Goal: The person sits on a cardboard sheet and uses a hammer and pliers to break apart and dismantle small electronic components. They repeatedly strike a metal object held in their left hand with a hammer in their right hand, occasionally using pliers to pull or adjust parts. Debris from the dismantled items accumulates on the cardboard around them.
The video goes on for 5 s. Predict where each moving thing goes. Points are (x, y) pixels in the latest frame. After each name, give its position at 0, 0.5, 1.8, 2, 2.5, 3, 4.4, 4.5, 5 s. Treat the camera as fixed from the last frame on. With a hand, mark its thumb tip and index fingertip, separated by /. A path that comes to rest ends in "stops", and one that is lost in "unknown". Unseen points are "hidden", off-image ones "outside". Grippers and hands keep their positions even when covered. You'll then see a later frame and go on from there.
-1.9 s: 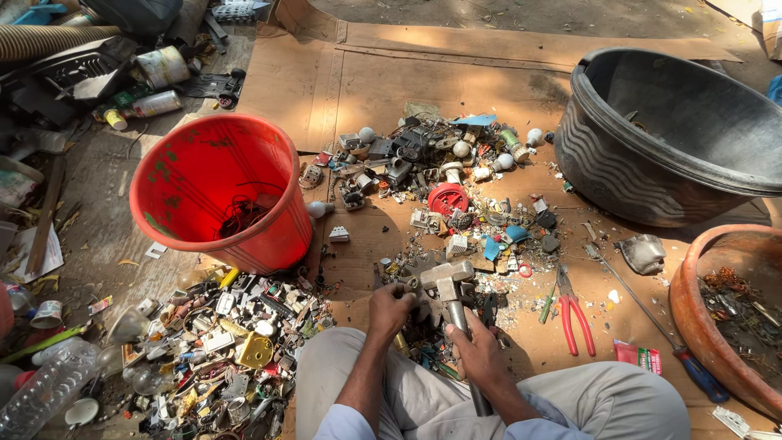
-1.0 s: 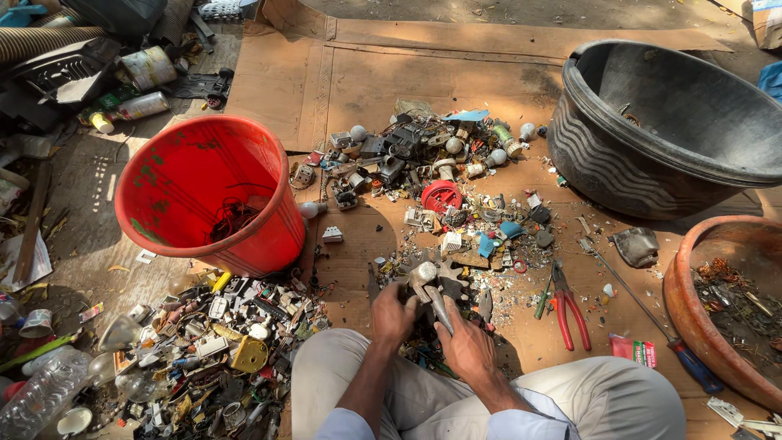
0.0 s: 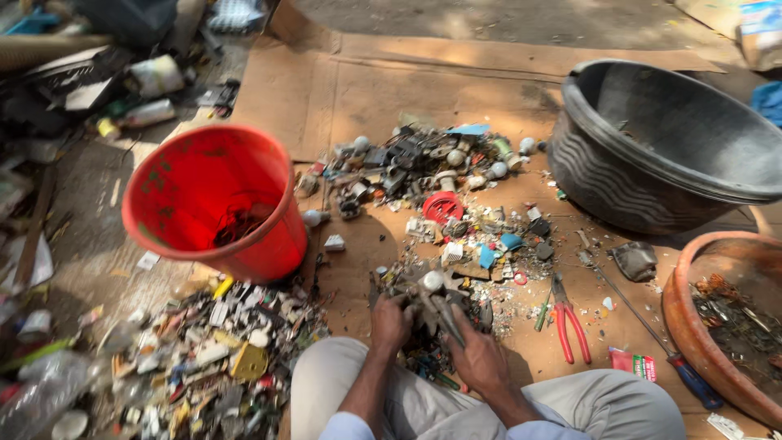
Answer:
metal hammer with steel handle: (446, 313) (455, 310) (477, 328) (468, 334) stops
small metal component with copper coil: (408, 306) (411, 301) (420, 292) (435, 293) (436, 311) (434, 332) (395, 303) (398, 303) (423, 320)
left hand: (414, 307)/(408, 295) (417, 304)/(403, 290) (414, 298)/(416, 288) (440, 306)/(436, 301) (430, 299)/(432, 298) (433, 332)/(431, 318) (391, 301)/(391, 306) (395, 299)/(393, 299) (422, 312)/(421, 311)
right hand: (447, 335)/(457, 306) (452, 334)/(463, 301) (463, 336)/(473, 334) (454, 353)/(466, 338) (459, 332)/(464, 316) (437, 351)/(435, 338) (451, 360)/(468, 337) (445, 334)/(451, 320) (427, 334)/(426, 320)

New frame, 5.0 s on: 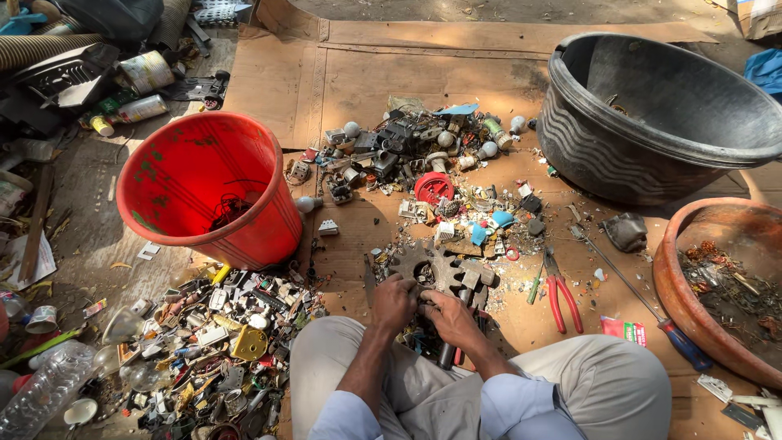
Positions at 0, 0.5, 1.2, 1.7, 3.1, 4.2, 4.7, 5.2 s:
metal hammer with steel handle: (462, 303) (462, 304) (469, 312) (449, 287) (458, 291) (440, 293) (455, 309) (455, 328)
small metal component with copper coil: (419, 295) (402, 281) (398, 282) (404, 285) (406, 287) (403, 287) (410, 295) (432, 332)
left hand: (417, 288)/(417, 286) (397, 277)/(393, 270) (401, 278)/(397, 273) (403, 278)/(398, 274) (405, 280)/(400, 279) (405, 280)/(402, 280) (403, 282)/(406, 282) (425, 317)/(427, 313)
right hand: (423, 308)/(421, 295) (455, 321)/(465, 303) (459, 297)/(462, 299) (455, 312)/(465, 289) (459, 315)/(457, 301) (453, 313)/(457, 293) (450, 306)/(456, 287) (437, 331)/(428, 328)

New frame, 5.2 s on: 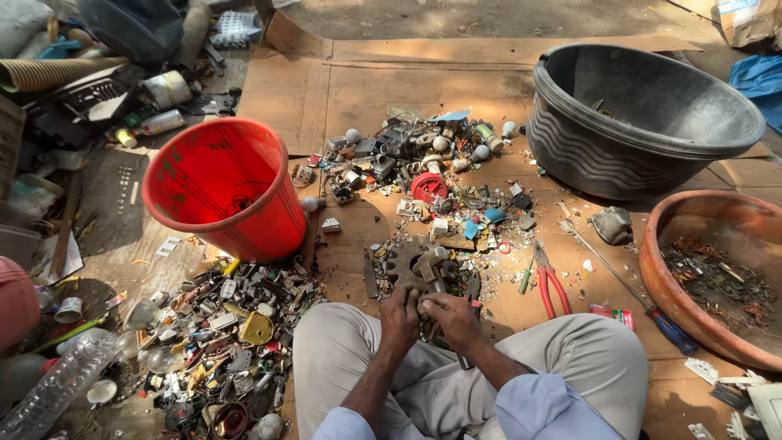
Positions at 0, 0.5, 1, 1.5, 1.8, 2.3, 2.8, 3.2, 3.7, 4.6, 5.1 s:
pliers with red and black handles: (474, 297) (474, 297) (474, 297) (469, 297) (471, 295) (413, 346) (410, 338) (408, 337) (416, 342) (421, 327) (413, 322)
small metal component with copper coil: (422, 304) (419, 311) (424, 308) (396, 289) (390, 292) (390, 294) (391, 295) (392, 297) (394, 294) (396, 292) (395, 284)
left hand: (415, 290)/(417, 287) (415, 300)/(418, 298) (419, 298)/(419, 291) (390, 278)/(400, 275) (382, 273)/(392, 281) (388, 276)/(396, 284) (389, 278)/(397, 291) (393, 283)/(400, 300) (391, 271)/(405, 289) (383, 272)/(403, 284) (383, 265)/(393, 284)
right hand: (426, 303)/(418, 302) (425, 319)/(419, 316) (433, 307)/(423, 307) (466, 308)/(472, 308) (472, 295)/(485, 306) (431, 386)/(405, 352) (445, 382)/(403, 356) (446, 379)/(408, 360) (430, 386)/(418, 375) (435, 370)/(424, 345) (419, 359)/(419, 333)

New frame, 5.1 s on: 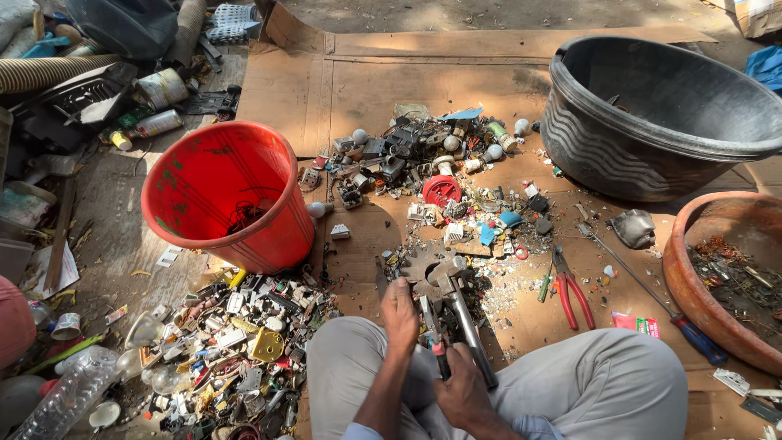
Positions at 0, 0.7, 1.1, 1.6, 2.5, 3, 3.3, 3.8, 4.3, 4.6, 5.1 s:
pliers with red and black handles: (437, 346) (448, 348) (460, 347) (440, 354) (459, 345) (495, 293) (491, 306) stops
small metal component with copper coil: (413, 299) (410, 299) (414, 307) (407, 296) (409, 301) (416, 305) (433, 309) (431, 312) (438, 310) (418, 311) (429, 307)
left hand: (400, 280)/(410, 300) (415, 293)/(406, 300) (414, 296)/(418, 320) (385, 287)/(406, 286) (424, 304)/(416, 291) (430, 305)/(429, 295) (445, 313)/(447, 305) (431, 307)/(434, 307) (432, 313)/(434, 313) (413, 302)/(412, 296) (411, 289)/(423, 290)
right hand: (441, 381)/(440, 353) (470, 376)/(457, 351) (485, 365)/(461, 341) (436, 394)/(435, 380) (460, 376)/(446, 358) (489, 297)/(496, 291) (450, 307)/(446, 301) (464, 298)/(457, 298) (450, 305)/(442, 303) (467, 305)/(465, 298) (455, 308)/(451, 304)

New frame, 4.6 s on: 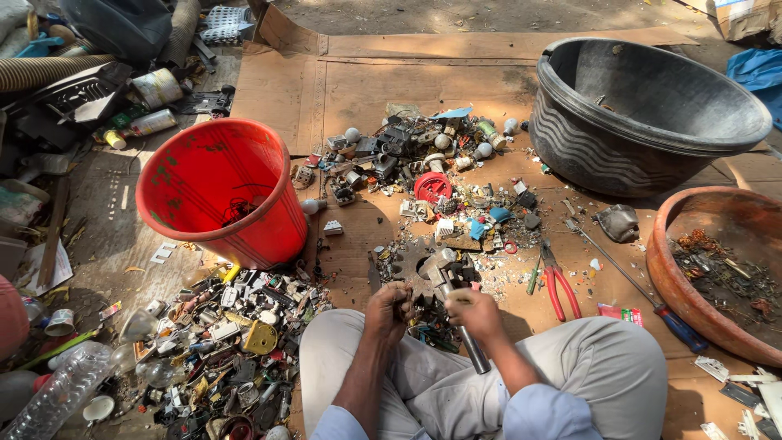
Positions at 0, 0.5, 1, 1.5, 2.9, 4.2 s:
bundle of copper wire: hidden hidden hidden hidden (504, 271) (517, 287)
left hand: (402, 295)/(402, 289) (400, 282)/(412, 282) (409, 292)/(419, 287) (415, 289)/(424, 290) (427, 297)/(437, 310) (420, 292)/(429, 306)
right hand: (455, 297)/(454, 290) (443, 299)/(439, 296) (412, 324)/(419, 310) (423, 315)/(423, 313) (504, 272)/(502, 268) (538, 271)/(531, 274)

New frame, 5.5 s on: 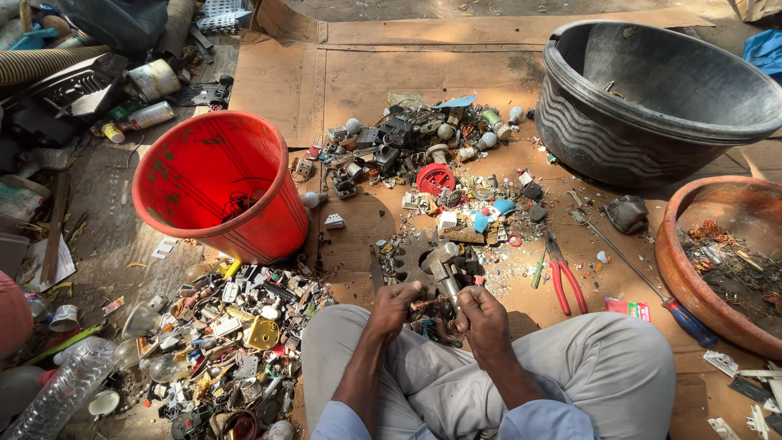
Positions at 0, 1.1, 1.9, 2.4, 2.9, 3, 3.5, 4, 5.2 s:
bundle of copper wire: (459, 308) (584, 282) (482, 304) (600, 280) (428, 317) (429, 317) (482, 292) hidden hidden
left hand: (418, 281)/(426, 294) (422, 289)/(431, 304) (420, 292)/(423, 306) (427, 294)/(427, 310) (425, 288)/(426, 303) (425, 291)/(427, 301) (433, 294)/(429, 309) (417, 287)/(423, 295) (420, 285)/(423, 292)
right hand: (464, 295)/(455, 298) (611, 262)/(614, 265) (488, 281)/(492, 290) (639, 264)/(638, 272) (427, 320)/(428, 312) (428, 319)/(427, 318) (510, 272)/(505, 278) (709, 271)/(703, 276) (609, 245)/(599, 245)

